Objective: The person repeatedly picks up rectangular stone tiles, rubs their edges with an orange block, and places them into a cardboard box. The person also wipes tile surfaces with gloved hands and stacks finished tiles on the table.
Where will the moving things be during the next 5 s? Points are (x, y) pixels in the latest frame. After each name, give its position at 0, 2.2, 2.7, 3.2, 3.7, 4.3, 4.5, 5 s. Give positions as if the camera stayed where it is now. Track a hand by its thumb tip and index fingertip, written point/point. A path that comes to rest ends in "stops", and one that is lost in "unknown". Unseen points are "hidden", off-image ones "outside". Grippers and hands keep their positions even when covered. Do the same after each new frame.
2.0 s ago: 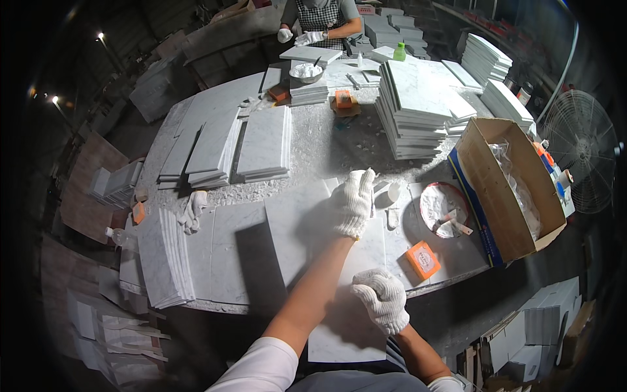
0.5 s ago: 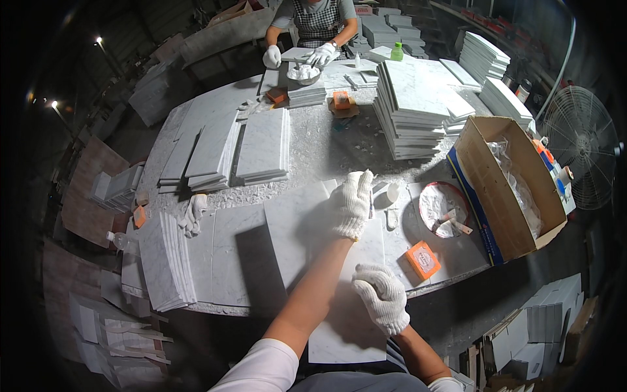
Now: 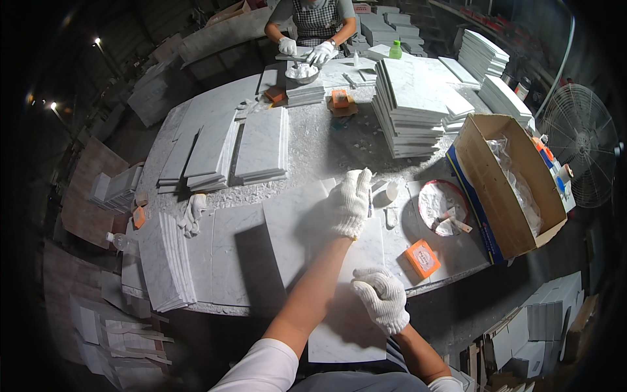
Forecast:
orange sanding block: (422, 258) (422, 258) (422, 258) (422, 258) (422, 258) (422, 258) (421, 256) (402, 268)
left hand: (367, 173)/(362, 177) (366, 177)/(358, 176) (376, 186)/(367, 186) (356, 203)/(351, 199) (368, 221)/(358, 213) (360, 223)/(359, 212) (361, 222)/(361, 213) (361, 217)/(360, 209)
right hand: (353, 288)/(353, 281) (369, 342)/(362, 336) (359, 347)/(355, 351) (364, 338)/(357, 336) (362, 355)/(356, 355) (413, 282)/(432, 255) (416, 275)/(427, 256) (404, 283)/(408, 261)

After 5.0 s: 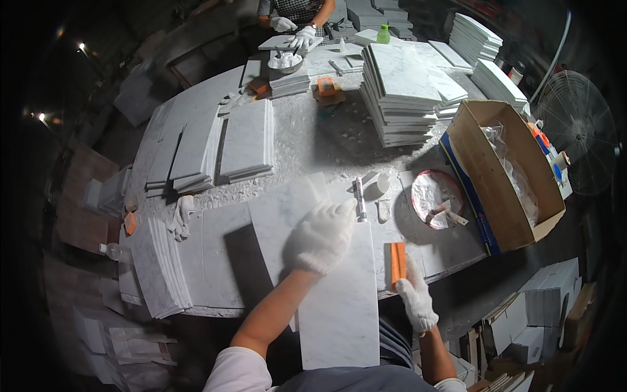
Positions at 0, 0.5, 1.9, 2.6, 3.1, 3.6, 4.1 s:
orange sanding block: (396, 265) (385, 271) (383, 242) (384, 248) (384, 239) (384, 248) (383, 239)
left hand: (351, 214)/(350, 205) (345, 213)/(343, 206) (352, 219)/(342, 223) stops
right hand: (398, 280)/(403, 255) (387, 288)/(393, 259) (383, 257)/(392, 228) (381, 259)/(395, 227) (382, 258)/(393, 229) stops

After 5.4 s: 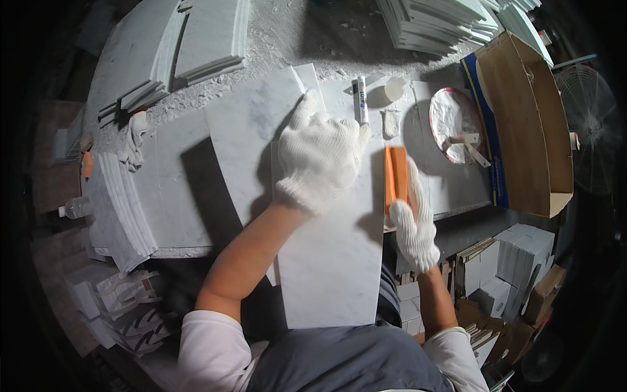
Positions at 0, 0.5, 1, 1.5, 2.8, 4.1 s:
orange sanding block: (396, 180) (394, 165) (396, 183) (397, 156) (412, 181) (412, 181)
left hand: (352, 133)/(342, 133) (351, 131)/(341, 133) (353, 135)/(341, 136) (351, 134)/(344, 133) (369, 266)/(378, 227) (321, 225)/(305, 185)
right hand: (394, 190)/(409, 148) (385, 195)/(407, 154) (394, 192)/(406, 148) (399, 180)/(406, 142) (400, 241)/(406, 209) (362, 195)/(378, 148)

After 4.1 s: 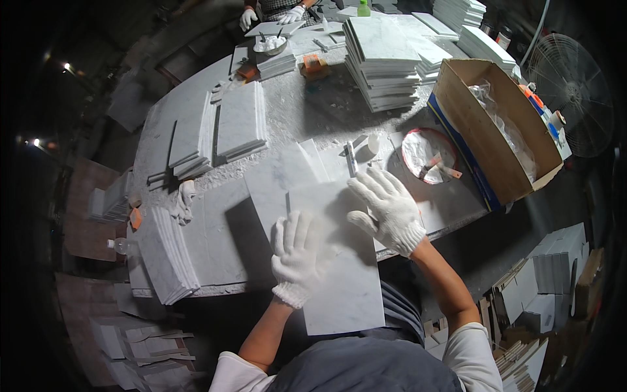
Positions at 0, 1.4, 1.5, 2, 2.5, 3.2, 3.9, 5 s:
white rectangular marble tile: (336, 253) (319, 240) (318, 239) (317, 239) (318, 232) stops
left hand: (331, 249)/(314, 218) (392, 283)/(397, 255) (379, 295)/(385, 268) (331, 282)/(324, 259) (327, 280)/(321, 256) (329, 277)/(321, 253) (327, 286)/(325, 258) (411, 297)/(417, 265)
right hand: (352, 216)/(356, 181) (304, 313)/(299, 311) (299, 311)/(294, 310) (334, 308)/(330, 306) (432, 240)/(412, 226) (434, 251)/(416, 230) (410, 270)/(405, 265) (424, 281)/(380, 293)

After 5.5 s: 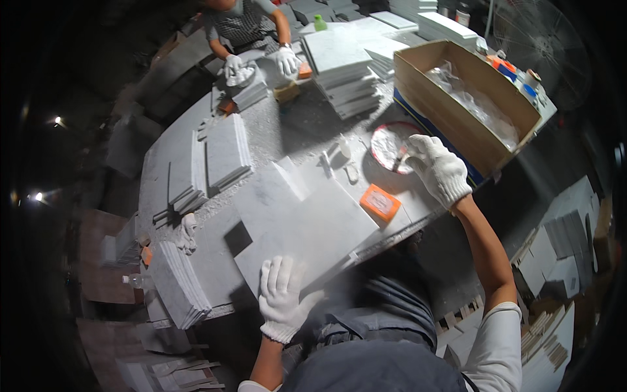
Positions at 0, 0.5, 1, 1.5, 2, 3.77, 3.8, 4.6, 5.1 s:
white rectangular marble tile: (308, 242) (308, 242) (308, 242) (308, 242) (308, 242) (275, 205) (275, 204) (282, 223) (283, 215)
flat metal scraper blade: (402, 159) (391, 188) (382, 213) (367, 221) (368, 220) (392, 180) (389, 179) (324, 170) (321, 204)
left hand: (321, 292)/(301, 267) (309, 291)/(285, 267) (305, 293)/(282, 263) (314, 287)/(293, 254) (313, 287)/(293, 255) (196, 234)/(207, 216) (194, 231)/(204, 214) (267, 221)/(265, 204) (268, 217)/(267, 196)
right hand: (411, 163)/(414, 141) (407, 152)/(411, 147) (393, 220)/(387, 216) (374, 225)/(364, 219) (373, 220)/(363, 216) (376, 206)/(375, 199) (372, 205)/(371, 198) (350, 171)/(336, 160) (339, 190)/(328, 184)

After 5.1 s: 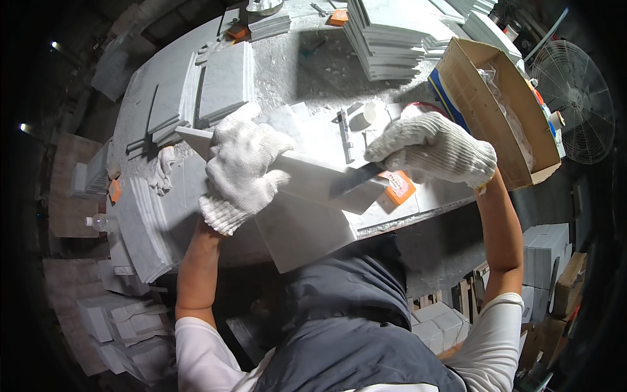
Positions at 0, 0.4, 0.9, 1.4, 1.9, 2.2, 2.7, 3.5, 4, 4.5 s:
white rectangular marble tile: (288, 171) (288, 172) (289, 175) (287, 179) (287, 178) (286, 178) (287, 179) (291, 161) (309, 181) (307, 190)
flat metal scraper blade: (358, 177) (356, 174) (353, 176) (352, 187) (361, 192) (362, 193) (368, 202) (429, 155) (394, 159) (369, 199)
left hand: (278, 175)/(284, 149) (279, 172)/(282, 147) (282, 178)/(285, 150) (277, 186)/(284, 159) (272, 187)/(281, 162) (269, 189)/(280, 164) (271, 187)/(280, 161) (306, 154)/(294, 135) (349, 153)/(344, 153) (350, 155)/(337, 157)
right hand: (384, 167)/(367, 154) (379, 166)/(357, 155) (383, 176)/(354, 163) (390, 178)/(359, 166) (386, 183)/(359, 173) (388, 190)/(366, 174) (395, 197)/(368, 187) (454, 176)/(441, 151) (413, 178)/(407, 158) (392, 195)/(376, 188)

